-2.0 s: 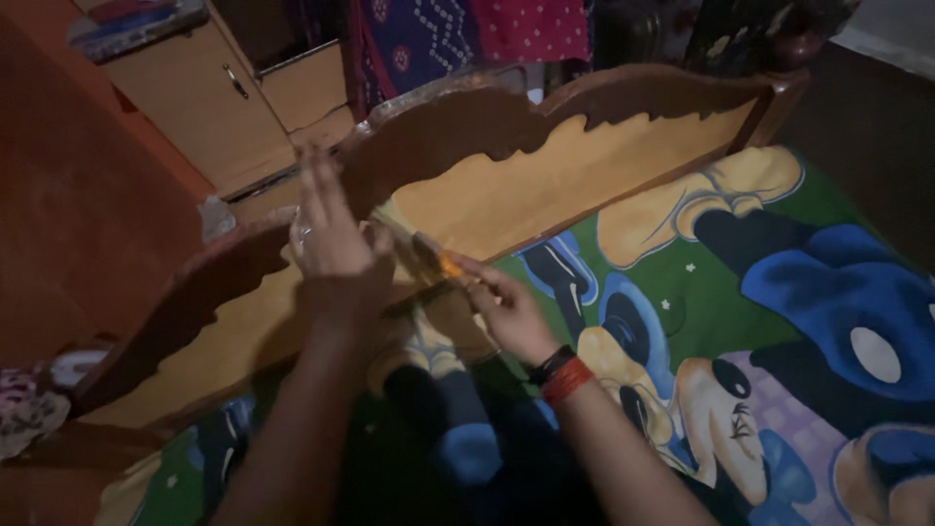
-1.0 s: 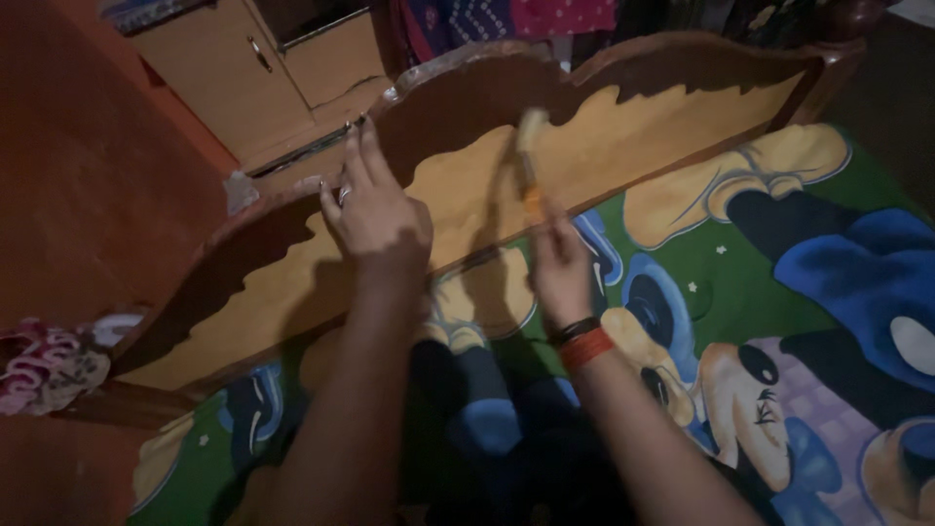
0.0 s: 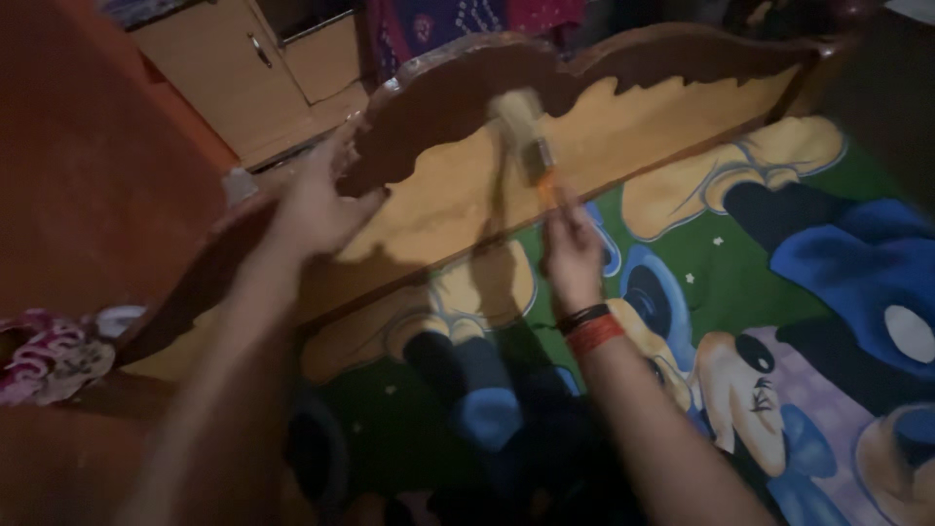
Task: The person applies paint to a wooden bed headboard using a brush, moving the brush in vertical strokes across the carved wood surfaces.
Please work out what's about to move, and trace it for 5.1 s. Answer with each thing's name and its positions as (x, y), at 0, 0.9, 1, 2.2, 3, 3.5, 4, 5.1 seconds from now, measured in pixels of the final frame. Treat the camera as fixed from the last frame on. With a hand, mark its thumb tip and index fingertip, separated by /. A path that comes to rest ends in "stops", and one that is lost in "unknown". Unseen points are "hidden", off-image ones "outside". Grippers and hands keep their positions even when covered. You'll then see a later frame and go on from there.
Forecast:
paintbrush with orange handle: (536, 158) (553, 152) (463, 177) (559, 172) (443, 208) (489, 183) (490, 191) (479, 196)
left hand: (387, 192)/(359, 111) (418, 215)/(354, 118) (414, 217)/(354, 121) (407, 230)/(358, 123) (401, 224)/(358, 127) (410, 250)/(408, 188) (485, 289)/(486, 239) (487, 293)/(478, 237)
right hand: (552, 216)/(555, 194) (554, 206)/(560, 180) (499, 230)/(497, 201) (560, 218)/(564, 200) (490, 258)/(481, 231) (485, 248)/(507, 201) (473, 245)/(504, 210) (470, 254)/(479, 229)

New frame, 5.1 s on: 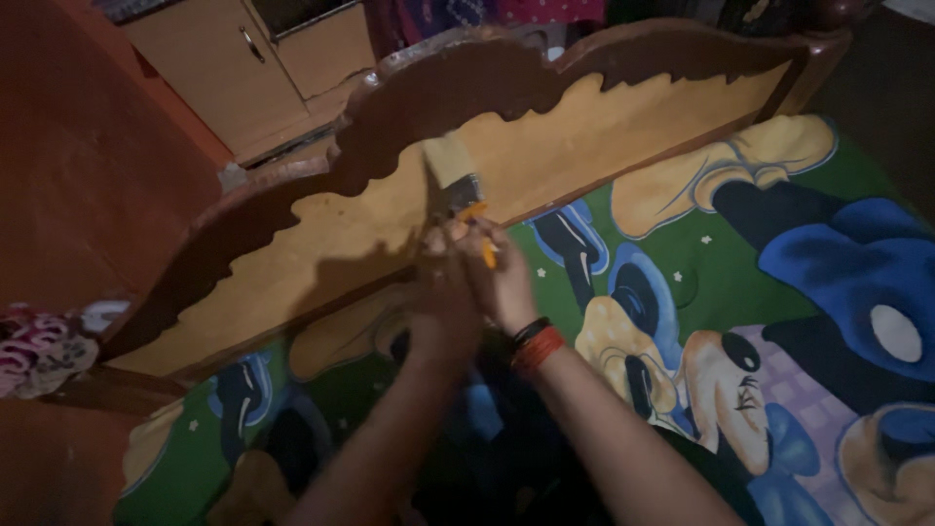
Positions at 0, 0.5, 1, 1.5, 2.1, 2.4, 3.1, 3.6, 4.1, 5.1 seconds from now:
paintbrush with orange handle: (463, 193) (488, 179) (512, 188) (565, 174) (560, 175) (435, 259) (435, 245) (460, 215) (542, 173) (465, 205)
left hand: (472, 290)/(462, 234) (473, 274)/(494, 207) (426, 223)/(431, 142) (367, 201)/(343, 106) (379, 197)/(337, 101) (384, 196)/(337, 101) (385, 205)/(333, 107) (386, 207)/(334, 113) (380, 200)/(339, 116) (374, 205)/(337, 116)
right hand: (453, 250)/(464, 226) (471, 237)/(490, 208) (509, 229)/(520, 213) (558, 213)/(551, 221) (555, 215)/(550, 227) (452, 272)/(455, 269) (450, 265)/(452, 260) (487, 244)/(480, 246) (535, 214)/(536, 203) (498, 238)/(494, 222)

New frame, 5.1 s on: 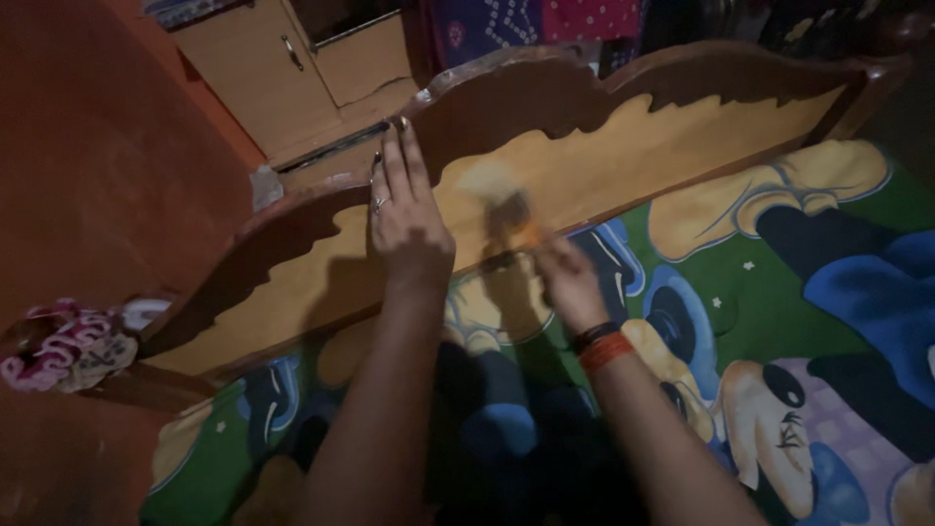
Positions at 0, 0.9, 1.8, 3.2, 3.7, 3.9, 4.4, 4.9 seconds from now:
paintbrush with orange handle: (508, 215) (583, 189) (481, 237) (536, 204) (481, 233) (585, 193) (496, 243) (504, 237)
right hand: (541, 250)/(537, 233) (579, 230)/(587, 208) (510, 271)/(509, 252) (549, 246)/(551, 223) (520, 265)/(516, 236) (586, 234)/(590, 215) (518, 269)/(521, 257) (520, 265)/(523, 240)

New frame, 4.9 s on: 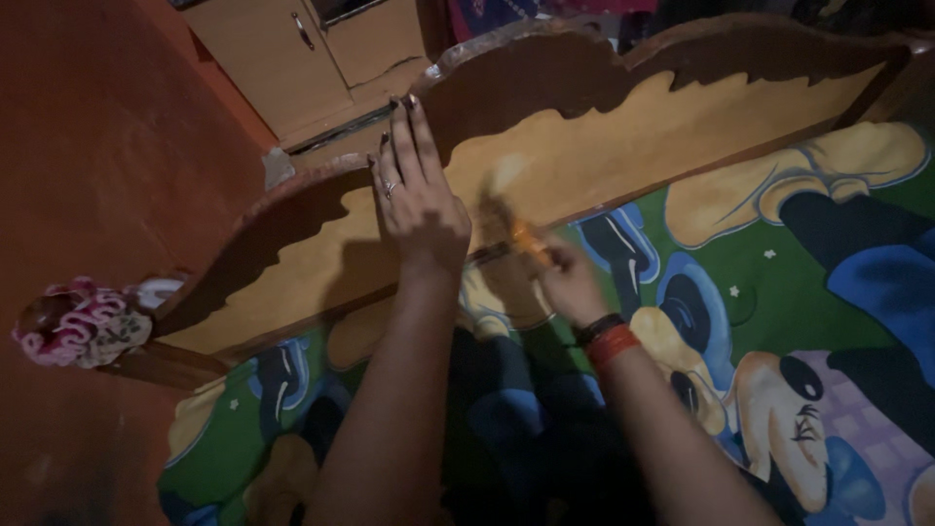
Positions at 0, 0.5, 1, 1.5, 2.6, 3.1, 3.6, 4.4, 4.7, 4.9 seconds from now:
paintbrush with orange handle: (513, 221) (598, 174) (611, 170) (498, 203) (521, 188) (566, 172) (595, 163) (532, 183) (521, 183) (591, 162)
right hand: (528, 250)/(532, 224) (584, 219)/(597, 198) (597, 211)/(609, 194) (525, 243)/(530, 212) (538, 233)/(541, 203) (566, 219)/(573, 194) (586, 211)/(590, 194) (546, 225)/(544, 205) (540, 227)/(537, 204) (584, 204)/(583, 190)

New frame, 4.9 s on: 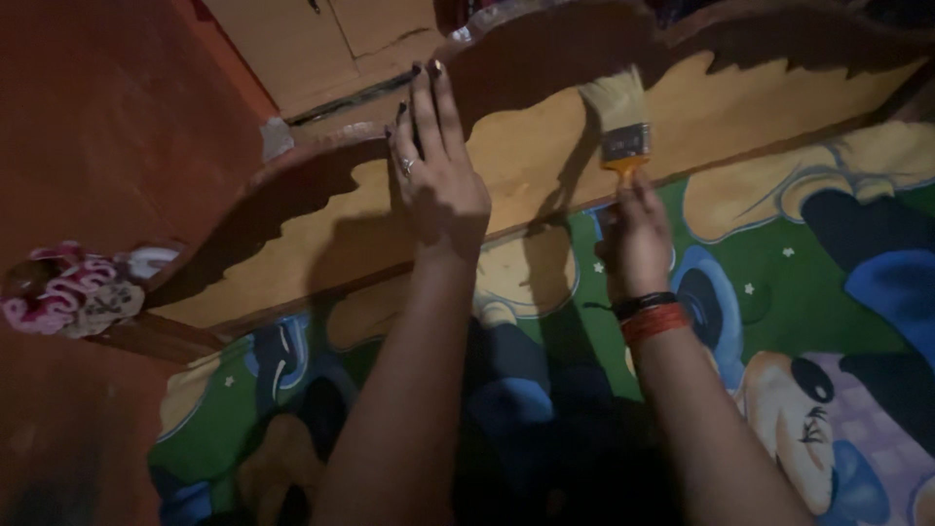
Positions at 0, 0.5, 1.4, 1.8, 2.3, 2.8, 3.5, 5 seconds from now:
paintbrush with orange handle: (625, 143) (615, 147) (519, 181) (633, 145) (568, 155) (500, 193) (535, 171) (618, 149)
left hand: (441, 165)/(426, 75) (440, 162)/(430, 76) (439, 158)/(429, 79) (435, 163)/(428, 80) (442, 158)/(429, 78) (461, 166)/(425, 78) (442, 158)/(429, 70) (439, 154)/(432, 69)
right hand: (615, 188)/(613, 173) (604, 195)/(608, 174) (549, 222)/(548, 198) (621, 190)/(630, 170) (576, 209)/(578, 181) (526, 233)/(529, 206) (560, 214)/(556, 195) (618, 192)/(613, 178)

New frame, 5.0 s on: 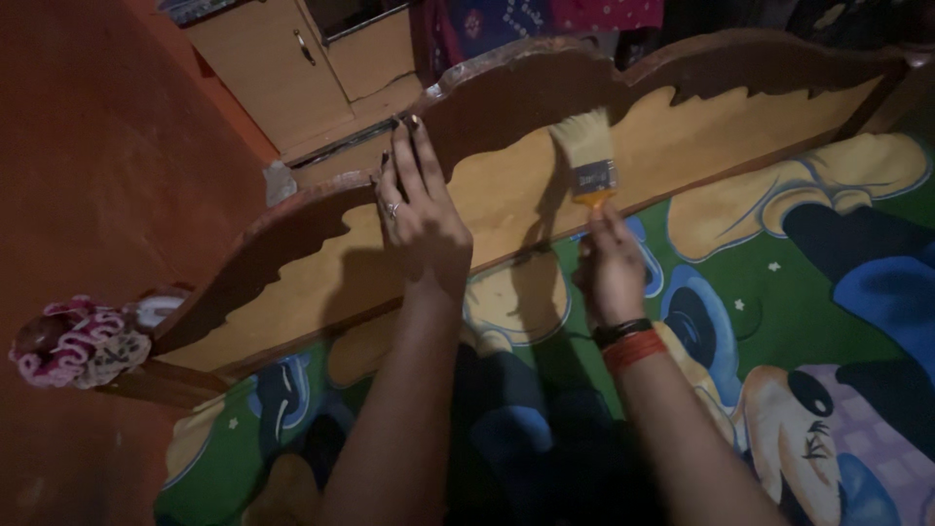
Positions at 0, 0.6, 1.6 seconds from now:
paintbrush with orange handle: (592, 178) (590, 176) (538, 299)
left hand: (420, 196)/(407, 121) (421, 199)/(408, 121) (447, 274)/(432, 250)
right hand: (594, 219)/(590, 206) (592, 216)/(594, 196) (554, 296)/(547, 300)

